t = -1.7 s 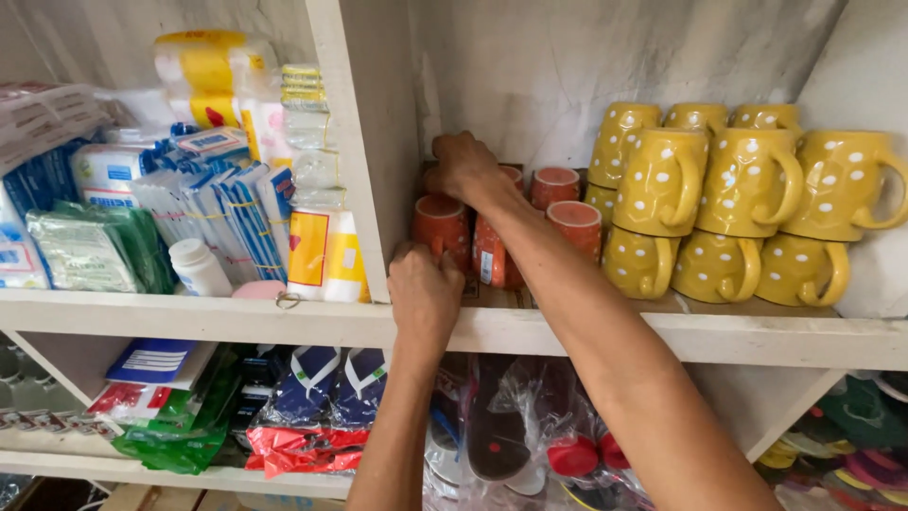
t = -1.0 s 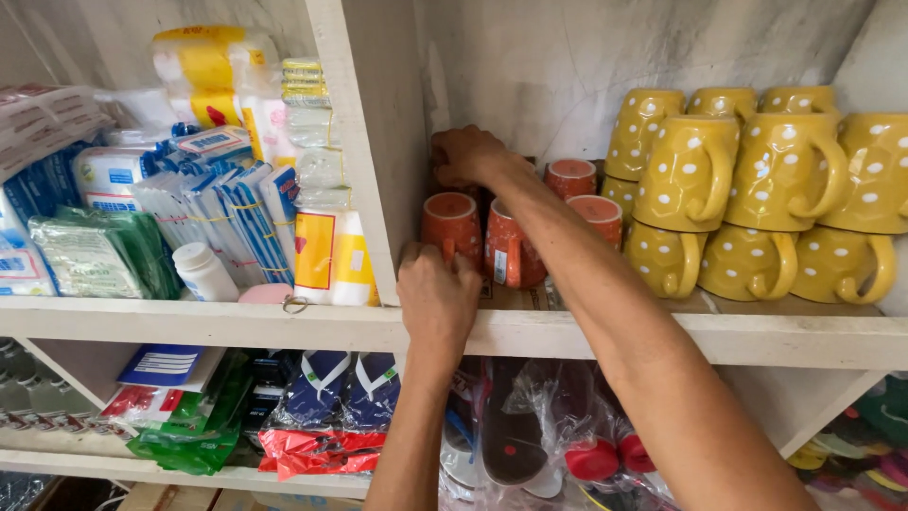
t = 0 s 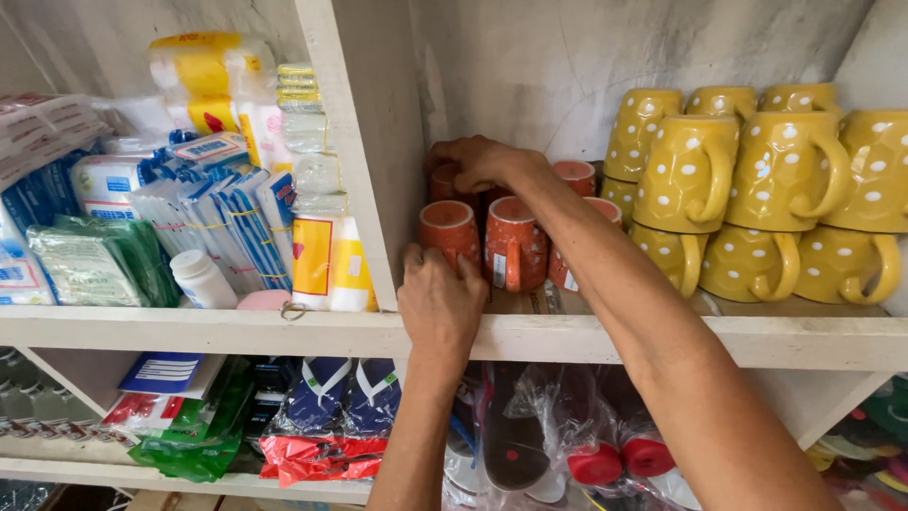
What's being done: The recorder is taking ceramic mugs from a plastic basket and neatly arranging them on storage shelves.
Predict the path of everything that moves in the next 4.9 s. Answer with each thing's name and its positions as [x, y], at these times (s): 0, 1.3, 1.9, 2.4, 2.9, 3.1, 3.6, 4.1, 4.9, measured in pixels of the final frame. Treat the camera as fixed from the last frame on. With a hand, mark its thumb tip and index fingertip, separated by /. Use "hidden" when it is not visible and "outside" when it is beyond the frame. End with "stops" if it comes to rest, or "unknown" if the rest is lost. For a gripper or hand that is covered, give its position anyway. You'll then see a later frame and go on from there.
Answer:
left hand: [462, 256]/[444, 271] [459, 257]/[445, 271] [455, 256]/[440, 268] [450, 249]/[436, 268] [445, 249]/[433, 265] [445, 249]/[433, 267] [446, 250]/[433, 266] [443, 244]/[428, 264] outside/[443, 505]
right hand: [471, 188]/[430, 168] [471, 181]/[472, 158] [495, 238]/[496, 208] [491, 207]/[502, 167] [499, 209]/[505, 181] [505, 214]/[512, 195] [527, 210]/[523, 210] [523, 299]/[515, 276] unknown

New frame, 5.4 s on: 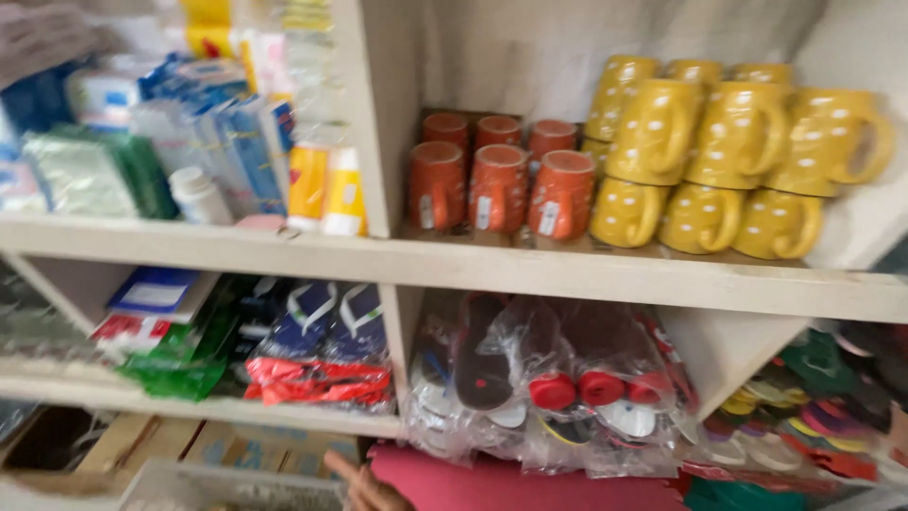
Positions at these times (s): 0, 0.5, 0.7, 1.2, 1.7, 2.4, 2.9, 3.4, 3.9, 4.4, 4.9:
left hand: [407, 466]/[367, 464] outside/[378, 494] outside outside outside/[377, 502] outside outside outside/[373, 500] outside outside outside
right hand: [369, 473]/[348, 481] outside outside outside [393, 507]/[364, 503] outside outside outside outside outside outside

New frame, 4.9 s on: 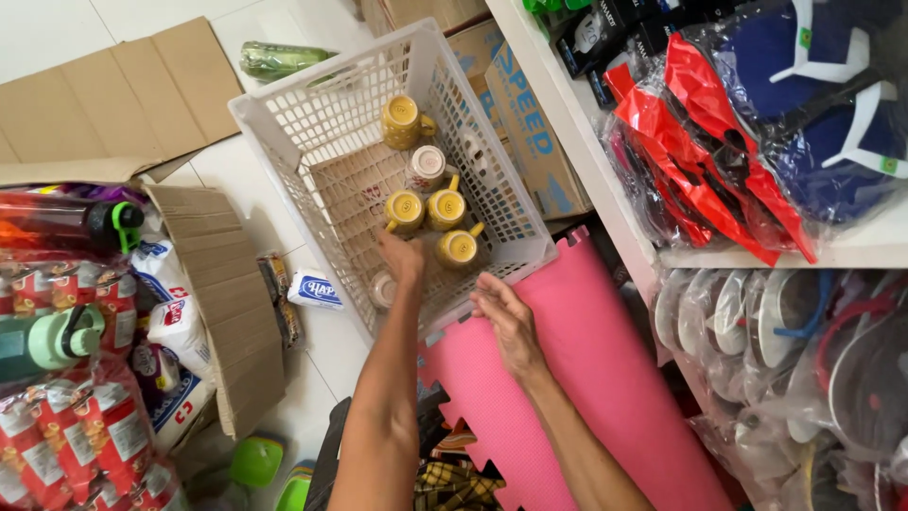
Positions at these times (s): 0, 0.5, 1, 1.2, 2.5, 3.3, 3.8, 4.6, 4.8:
yellow polka-dot mug: [404, 213] [404, 219] [402, 213] [403, 207] [606, 385] [702, 475] [682, 458] [795, 476] [763, 451]
left hand: [416, 240]/[375, 225] [404, 243]/[387, 233] [403, 228]/[395, 226] [406, 226]/[403, 227] [545, 374]/[555, 406] [612, 433]/[619, 478] [626, 452]/[648, 471] [703, 468]/[707, 462] [724, 482]/[731, 469]
right hand: [483, 298]/[483, 275] [480, 302]/[485, 276] [481, 309]/[488, 279] [480, 313]/[489, 282] [684, 412]/[676, 383] outside [818, 488]/[747, 438] outside outside/[855, 475]

